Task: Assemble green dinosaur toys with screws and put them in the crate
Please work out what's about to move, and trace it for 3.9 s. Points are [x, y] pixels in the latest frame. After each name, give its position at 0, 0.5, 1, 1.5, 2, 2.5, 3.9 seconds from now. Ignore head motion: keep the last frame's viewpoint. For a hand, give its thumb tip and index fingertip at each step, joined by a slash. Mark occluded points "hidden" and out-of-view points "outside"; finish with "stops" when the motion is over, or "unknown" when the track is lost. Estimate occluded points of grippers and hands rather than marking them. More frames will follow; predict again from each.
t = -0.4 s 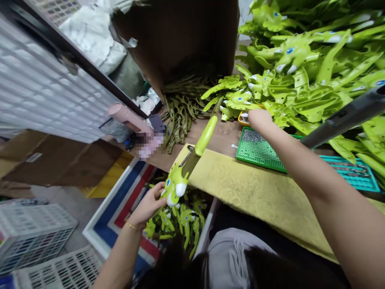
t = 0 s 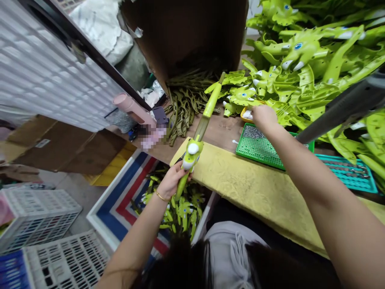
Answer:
green dinosaur toy with olive tail: [196, 143] [205, 136] [207, 139] [200, 141] [145, 162] [167, 177] [189, 176]
small black-handled hammer: [182, 158] [182, 158] [182, 158] [182, 158] [178, 158] [202, 157] [203, 173]
small white plastic tab: hidden [216, 150] [211, 159] [201, 162] [153, 186] hidden hidden
left hand: [191, 169]/[190, 168] [202, 160]/[200, 164] [202, 165]/[200, 167] [195, 166]/[196, 168] [146, 191]/[153, 191] [159, 202]/[156, 198] [180, 196]/[177, 193]
right hand: [255, 113]/[254, 115] [216, 147]/[220, 148] [212, 155]/[215, 155] [200, 164]/[203, 162] [166, 169]/[172, 163] [200, 170]/[202, 159] [214, 186]/[208, 176]

